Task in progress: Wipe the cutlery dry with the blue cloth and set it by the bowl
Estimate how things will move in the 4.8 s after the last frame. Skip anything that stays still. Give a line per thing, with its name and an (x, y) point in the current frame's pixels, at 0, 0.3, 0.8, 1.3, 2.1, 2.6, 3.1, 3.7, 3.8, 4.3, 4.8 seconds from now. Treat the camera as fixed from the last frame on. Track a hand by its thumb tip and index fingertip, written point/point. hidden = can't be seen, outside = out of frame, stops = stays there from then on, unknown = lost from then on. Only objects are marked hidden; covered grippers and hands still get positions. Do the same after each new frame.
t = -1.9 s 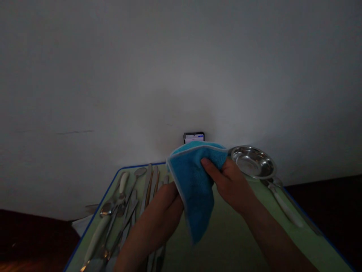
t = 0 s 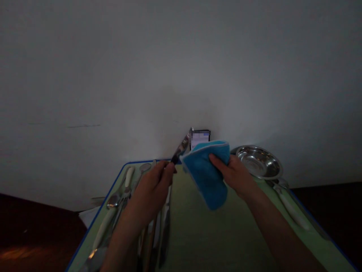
blue cloth: (207, 169) (211, 190) (214, 204) (193, 177) (202, 175) (202, 184) (203, 196) (214, 201) (209, 198) (206, 195) (204, 187)
steel table knife: (172, 162) (173, 177) (176, 169) (169, 169) (163, 170) (175, 174) (179, 169) (183, 171) (184, 172) (184, 173) (177, 173)
left hand: (178, 167)/(179, 174) (190, 174)/(188, 162) (186, 167)/(188, 179) (190, 171)/(176, 178) (189, 169)/(177, 162) (196, 174)/(192, 169) (195, 175)/(195, 170) (196, 172)/(197, 180) (198, 175)/(199, 178) (195, 176)/(197, 182) (189, 170)/(192, 171)
right hand: (211, 158)/(209, 167) (205, 179)/(200, 178) (214, 185)/(211, 189) (206, 167)/(204, 162) (215, 165)/(217, 163) (209, 167)/(203, 157) (204, 181)/(209, 173) (222, 149)/(221, 154) (226, 145)/(224, 151) (227, 142)/(217, 154) (224, 153)/(226, 150)

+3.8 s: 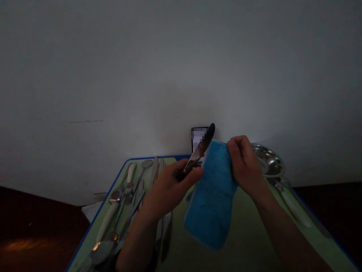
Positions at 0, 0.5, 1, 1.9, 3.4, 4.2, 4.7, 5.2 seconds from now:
blue cloth: (213, 194) (209, 192) (207, 183) (212, 167) (235, 143) (232, 144) (209, 150) (204, 155)
steel table knife: (187, 168) (187, 170) (180, 170) (199, 169) (222, 168) (226, 172) (211, 168) (215, 152)
left hand: (202, 171)/(202, 175) (198, 173)/(200, 178) (192, 166)/(195, 168) (202, 168)/(204, 177) (209, 181)/(215, 188) (210, 200)/(208, 205) (203, 183)/(196, 199) (201, 183)/(197, 194)
right hand: (231, 142)/(228, 148) (231, 139)/(220, 151) (228, 150)/(230, 147) (218, 150)/(226, 147) (256, 135)/(245, 134) (256, 135)/(243, 132) (232, 147)/(217, 144) (218, 154)/(209, 157)

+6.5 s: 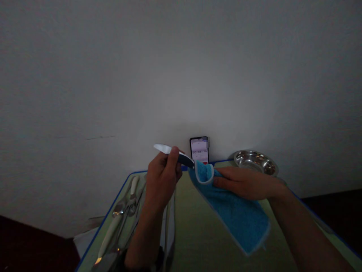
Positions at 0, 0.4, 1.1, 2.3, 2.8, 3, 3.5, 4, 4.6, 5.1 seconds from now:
blue cloth: (235, 210) (254, 205) hidden (248, 208) (244, 203) (243, 203) (247, 207) (248, 207) (249, 210) (250, 211)
steel table knife: (191, 164) (200, 167) (208, 186) (200, 167) (202, 169) (202, 170) (202, 173) (201, 174) (199, 178) (199, 178)
left hand: (179, 150)/(183, 162) (171, 154)/(169, 160) (201, 190)/(203, 193) (180, 157)/(179, 158) (197, 170)/(200, 172) (190, 170)/(191, 171) (191, 172)/(193, 174) (192, 172)/(194, 176) (193, 174)/(195, 179) (192, 175)/(195, 181)
right hand: (212, 184)/(207, 187) (233, 182)/(220, 179) unknown

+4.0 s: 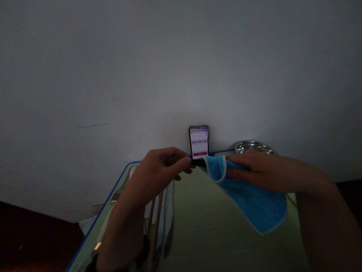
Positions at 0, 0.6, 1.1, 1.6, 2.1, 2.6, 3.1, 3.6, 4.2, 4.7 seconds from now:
blue cloth: (253, 196) (254, 199) (255, 200) (255, 200) (251, 197) (245, 194) (232, 183) (227, 141) (235, 130) (220, 137)
steel table knife: (203, 162) (200, 166) (200, 167) (200, 167) (201, 164) (208, 165) (216, 166) (222, 167) (219, 155) (216, 151)
left hand: (192, 160)/(194, 164) (194, 162)/(196, 167) (192, 163)/(196, 170) (194, 163)/(196, 170) (189, 162)/(190, 166) (202, 165)/(204, 170) (202, 153)/(201, 153) (212, 166)/(214, 182) (202, 175)/(193, 193) (204, 169)/(194, 187)
right hand: (227, 175)/(221, 177) (225, 177)/(222, 179) (226, 177)/(224, 179) (225, 178)/(222, 179) (226, 175)/(221, 177) (221, 172)/(216, 175) (215, 155)/(210, 161) (237, 123)/(228, 125) (255, 119)/(247, 117) (248, 124)/(231, 126)

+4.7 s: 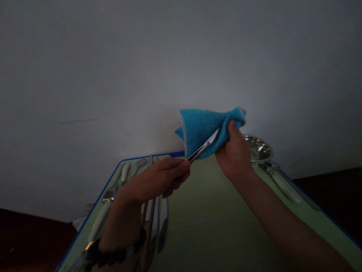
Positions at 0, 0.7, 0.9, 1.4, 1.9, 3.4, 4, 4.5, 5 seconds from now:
blue cloth: (208, 130) (197, 195) (197, 207) (196, 195) stops
steel table knife: (206, 145) (184, 149) (201, 154) (243, 170) (269, 211) (279, 191) (283, 191) (287, 200) (287, 200)
left hand: (193, 164)/(182, 182) (169, 164)/(159, 181) (185, 166)/(173, 184) (239, 188)/(237, 207) (251, 216)/(247, 239) (249, 215)/(245, 233) (250, 215)/(246, 232) (250, 215)/(247, 232) (264, 209)/(264, 200)
right hand: (238, 117)/(222, 120) (200, 169)/(197, 178) (214, 172)/(207, 182) (245, 166)/(234, 167) (252, 197)/(259, 207) (274, 186)/(265, 180) (277, 188)/(270, 184) (282, 182)/(277, 171) (282, 187)/(277, 179)

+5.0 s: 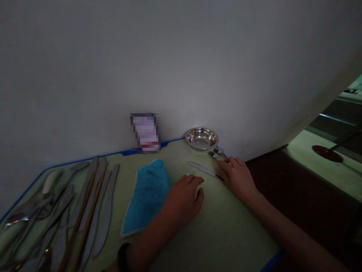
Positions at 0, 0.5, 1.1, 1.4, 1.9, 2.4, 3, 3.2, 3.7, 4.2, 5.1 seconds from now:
steel table knife: (221, 178) (221, 175) (221, 175) (219, 173) (213, 183) (208, 177) (215, 178) (215, 177) (217, 173) stops
left hand: (201, 190)/(203, 183) (210, 173)/(212, 165) (211, 173)/(214, 163) (186, 180)/(190, 171) (84, 207)/(84, 197) (118, 209)/(121, 193) stops
right hand: (219, 169)/(217, 164) (220, 180)/(217, 172) (222, 177)/(219, 172) (209, 178)/(205, 170) (154, 197)/(156, 177) (196, 164)/(195, 161) (193, 174)/(200, 163) (193, 175)/(200, 163) (195, 172)/(202, 163) (192, 174)/(199, 167) (194, 173)/(202, 166)

